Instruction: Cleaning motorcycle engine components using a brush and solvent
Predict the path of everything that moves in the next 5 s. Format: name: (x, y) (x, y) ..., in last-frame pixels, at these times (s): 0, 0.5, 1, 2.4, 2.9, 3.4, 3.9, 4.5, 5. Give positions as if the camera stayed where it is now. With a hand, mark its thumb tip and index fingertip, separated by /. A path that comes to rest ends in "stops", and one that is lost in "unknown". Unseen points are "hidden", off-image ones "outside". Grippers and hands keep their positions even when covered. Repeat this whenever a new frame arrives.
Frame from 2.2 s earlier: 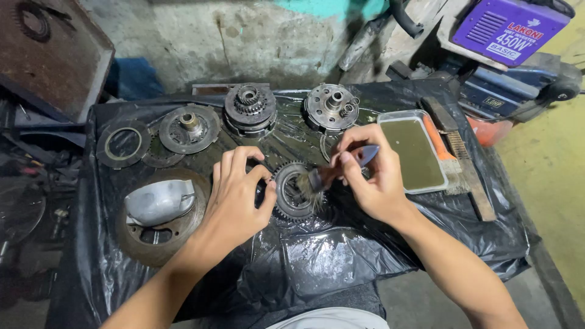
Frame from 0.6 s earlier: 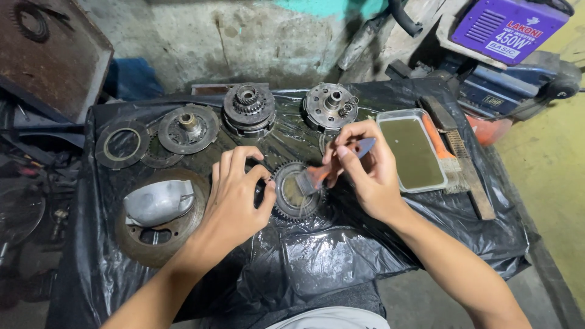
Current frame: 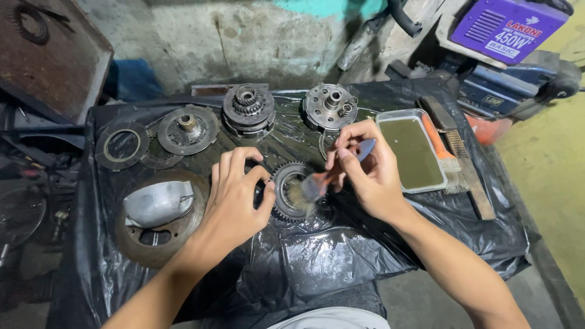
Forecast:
paintbrush with orange and blue handle: (329, 175) (332, 168) (327, 173) (358, 146) (365, 140) (313, 152) (303, 169) (320, 162) (317, 154)
toothed steel ring gear: (296, 192) (297, 191) (296, 192) (314, 190) (291, 165) (282, 163) stops
left hand: (270, 187)/(263, 190) (270, 187)/(264, 190) (270, 186)/(264, 191) (298, 198)/(288, 185) (278, 176)/(265, 172) (268, 172)/(254, 170) stops
right hand: (343, 149)/(341, 142) (348, 142)/(349, 137) (342, 147)/(343, 143) (389, 121)/(394, 118) (405, 134)/(409, 126) (326, 166)/(323, 161) (322, 182)/(318, 184) (348, 161)/(343, 163) (345, 157)/(337, 158)

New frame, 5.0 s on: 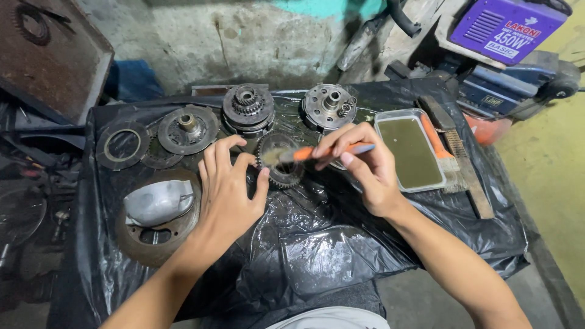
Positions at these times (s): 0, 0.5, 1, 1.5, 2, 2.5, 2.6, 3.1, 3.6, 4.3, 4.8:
paintbrush with orange and blue handle: (315, 153) (330, 161) (328, 164) (323, 141) (334, 151) (333, 155) (325, 156) (333, 154) (335, 158) (336, 168) (326, 178)
toothed steel ring gear: (280, 160) (280, 161) (282, 161) (281, 160) (279, 165) (284, 186) (284, 185) (288, 180) stops
left hand: (264, 172)/(253, 171) (262, 173)/(251, 172) (262, 173)/(252, 173) (264, 174)/(251, 175) (262, 184)/(250, 181) (265, 187)/(258, 185) (264, 183)/(257, 183) (259, 168)/(266, 160) (266, 168)/(272, 165) (266, 169)/(265, 165) (264, 170)/(264, 166)
right hand: (343, 155)/(336, 156) (346, 155)/(346, 161) (346, 156)/(343, 161) (346, 139)/(339, 142) (360, 142)/(353, 148) (363, 148)/(357, 150) (357, 152)/(349, 152) (362, 151)/(353, 153) (368, 156)/(361, 158) (348, 146)/(348, 153) (341, 151)/(334, 159)

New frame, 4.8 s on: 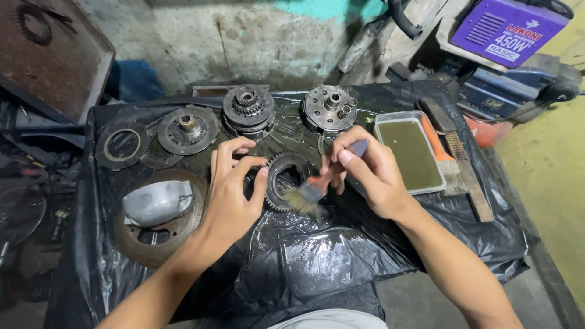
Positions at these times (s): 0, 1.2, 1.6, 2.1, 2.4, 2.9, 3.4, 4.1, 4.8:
paintbrush with orange and blue handle: (325, 179) (314, 175) (318, 170) (324, 153) (331, 149) (332, 151) (347, 164) (356, 159) (354, 158)
toothed steel ring gear: (290, 181) (288, 182) (288, 182) (288, 184) (289, 184) (289, 186) (288, 187) (233, 158) (185, 123)
left hand: (264, 171)/(263, 167) (257, 169)/(263, 168) (251, 168)/(264, 169) (250, 168)/(264, 170) (257, 171)/(263, 171) (266, 178)/(259, 177) (267, 179)/(257, 185) (215, 145)/(205, 152) (156, 106)/(156, 114)
right hand: (341, 152)/(334, 160) (335, 148)/(327, 149) (343, 142)/(336, 143) (358, 135)/(352, 131) (362, 130)/(357, 127) (364, 130)/(358, 129) (360, 133)/(354, 138) (365, 131)/(356, 138) (358, 137)/(353, 144)

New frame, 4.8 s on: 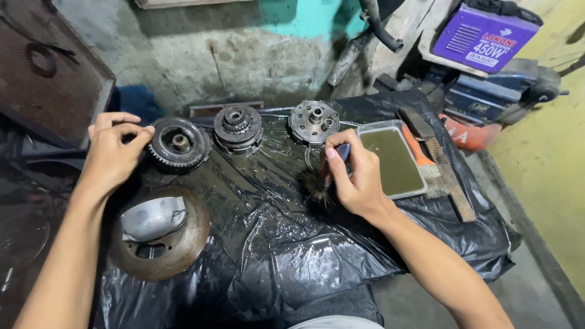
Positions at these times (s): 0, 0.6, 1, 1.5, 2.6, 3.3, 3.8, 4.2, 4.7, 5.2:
paintbrush with orange and blue handle: (329, 169) (327, 173) (332, 167) (329, 174) (324, 180) (322, 180) (318, 181) (319, 181) (319, 181) (326, 181)
silver metal cover: (154, 218) (154, 218) (154, 218) (152, 219) (122, 171) (124, 178) stops
rusty round flywheel: (160, 240) (160, 240) (160, 240) (160, 240) (160, 240) (160, 240) (164, 232) (164, 231) (169, 231) (204, 227)
left hand: (150, 129)/(150, 137) (153, 141)/(151, 150) (137, 161)/(135, 162) (158, 248)/(140, 211) (128, 183)/(114, 170) (151, 238)/(154, 227) (159, 254)/(157, 232) (157, 252)/(149, 232) (163, 246)/(154, 229) (203, 243)/(193, 229)
right hand: (330, 149)/(328, 156) (328, 152)/(326, 156) (338, 147)/(335, 153) (332, 156)/(328, 159) (327, 163)/(323, 165) (327, 165)/(323, 166) stops

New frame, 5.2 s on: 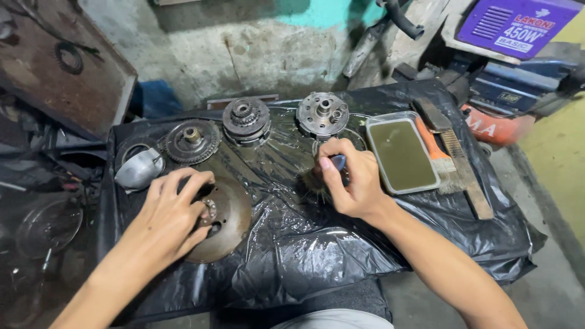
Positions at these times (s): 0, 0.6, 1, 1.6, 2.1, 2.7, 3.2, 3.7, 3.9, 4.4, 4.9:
paintbrush with orange and blue handle: (326, 172) (332, 169) (330, 167) (323, 166) (293, 153) (295, 160) (402, 109) (342, 124) (305, 153) (307, 152) (302, 161)
rusty round flywheel: (207, 216) (244, 217) (258, 214) (263, 211) stops
left hand: (209, 232)/(199, 218) (248, 228)/(233, 222) (260, 222)/(251, 220) (251, 186)/(257, 186) (219, 140)/(224, 152) (220, 157)/(222, 157) (213, 151)/(219, 141) (212, 153)/(216, 147) (215, 154)/(219, 161) (100, 145)/(170, 97) (201, 159)/(212, 162)
right hand: (326, 160)/(323, 161) (328, 158)/(325, 159) (328, 157)/(325, 157) (334, 150)/(329, 152) (300, 118)/(292, 119) (313, 125)/(305, 124) (404, 69)/(408, 66) (368, 83)/(370, 85) (318, 112)/(319, 118) (323, 118)/(319, 115) (320, 123)/(310, 120)

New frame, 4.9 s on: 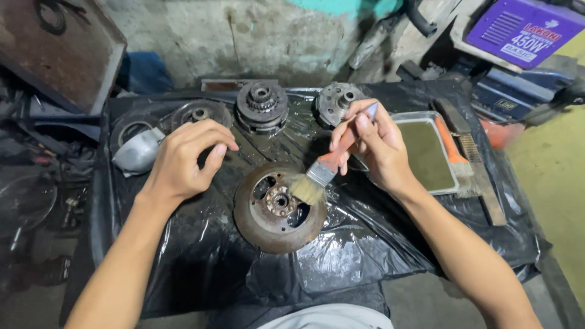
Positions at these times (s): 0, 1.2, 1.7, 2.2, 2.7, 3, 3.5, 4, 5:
paintbrush with orange and blue handle: (335, 156) (336, 161) (335, 163) (330, 178) (345, 154) (342, 155) (326, 177) (325, 181) (346, 159)
left hand: (226, 146)/(233, 150) (235, 149)/(246, 164) stops
right hand: (362, 117)/(347, 113) (360, 122)/(344, 121) (358, 124)/(343, 124) (346, 137)/(330, 138) (371, 116)/(358, 115) (368, 116)/(354, 115) (347, 139)/(331, 137) (343, 147)/(330, 148) (373, 117)/(358, 120)

